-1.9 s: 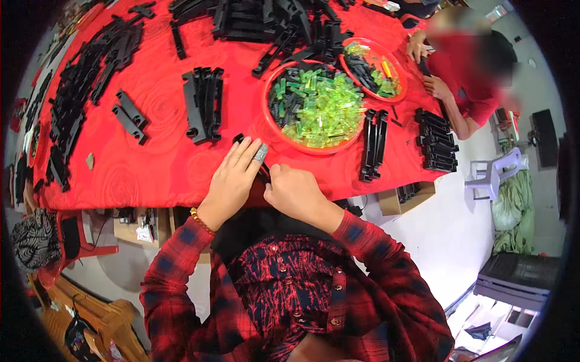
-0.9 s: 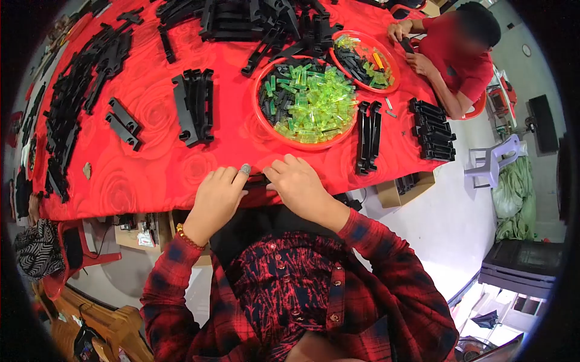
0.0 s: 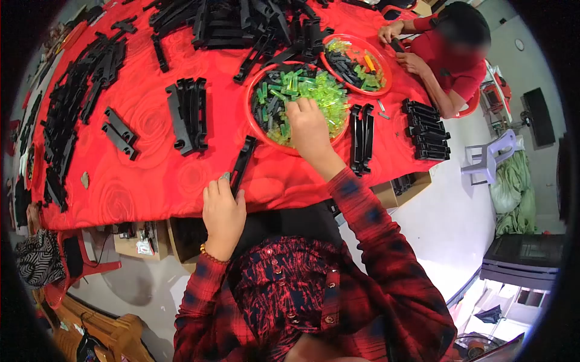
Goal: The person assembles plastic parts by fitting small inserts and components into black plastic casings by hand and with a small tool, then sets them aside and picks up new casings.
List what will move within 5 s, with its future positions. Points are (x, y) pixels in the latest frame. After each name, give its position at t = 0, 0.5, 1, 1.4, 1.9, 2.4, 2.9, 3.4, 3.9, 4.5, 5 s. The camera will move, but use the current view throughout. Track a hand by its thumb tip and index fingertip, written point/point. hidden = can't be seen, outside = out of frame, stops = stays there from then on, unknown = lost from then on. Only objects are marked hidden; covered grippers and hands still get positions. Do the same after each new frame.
small yellow-green level vial: hidden (250, 155) (244, 169) hidden hidden hidden hidden (270, 162) stops
small slim metal tool: hidden hidden hidden hidden hidden hidden (150, 241) (240, 197) (391, 81) hidden hidden
left hand: (238, 193)/(226, 178) (242, 194)/(228, 181) (234, 195)/(225, 184) (150, 236)/(147, 237) (143, 233)/(140, 232) (172, 203)/(163, 193) (165, 250)/(160, 246) (222, 194)/(222, 180) (258, 223)/(260, 212) (240, 226)/(239, 215) (246, 190)/(228, 173)
right hand: (292, 115)/(289, 108) (250, 141)/(250, 139) (245, 154)/(246, 152) (266, 169)/(267, 165) (264, 168)/(262, 162) (264, 168)/(262, 152) (266, 166)/(264, 151) (244, 209)/(245, 187) (397, 87)/(401, 89) (405, 77)/(406, 77) (265, 174)/(270, 170)

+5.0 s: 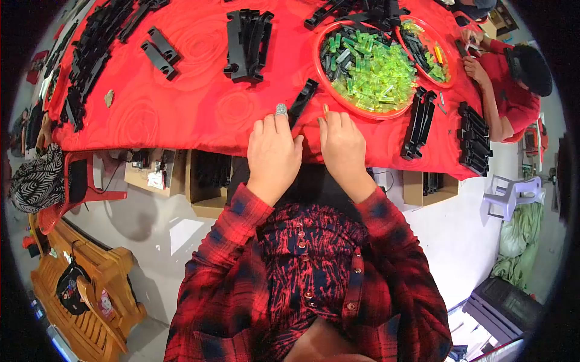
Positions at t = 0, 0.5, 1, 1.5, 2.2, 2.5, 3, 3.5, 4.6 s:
long black plastic casing: (295, 111) (288, 124) (313, 150) (320, 149) (324, 152) (324, 153) (322, 143) (322, 139) (324, 140)
small yellow-green level vial: (326, 110) (328, 111) (311, 141) (322, 140) (323, 148) (322, 150) (319, 145) (320, 139) (321, 139)
left hand: (297, 134)/(283, 110) (285, 144)/(269, 132) (320, 178)/(317, 148) (312, 173)/(321, 147) (321, 173)/(328, 148) (322, 175)/(328, 149) (318, 171)/(325, 144) (322, 172)/(322, 137) (316, 170)/(319, 140)
right hand: (322, 124)/(328, 121) (328, 117)/(337, 120) (322, 139)/(324, 130) (329, 138)/(330, 132) (333, 136)/(333, 133) (331, 139)/(333, 138) (342, 140)/(347, 120) (319, 143)/(329, 125) (321, 148)/(325, 127)

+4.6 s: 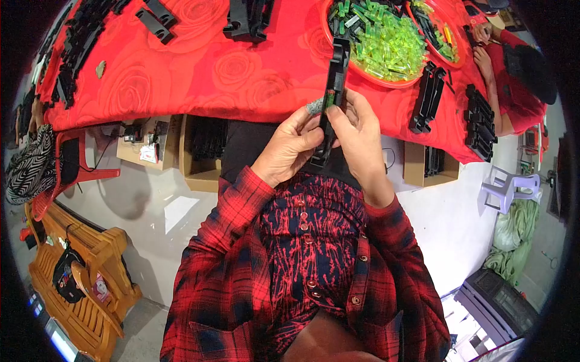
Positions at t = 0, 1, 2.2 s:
right hand: (330, 107)/(334, 88) (332, 100)/(336, 107) (341, 105)/(331, 92)

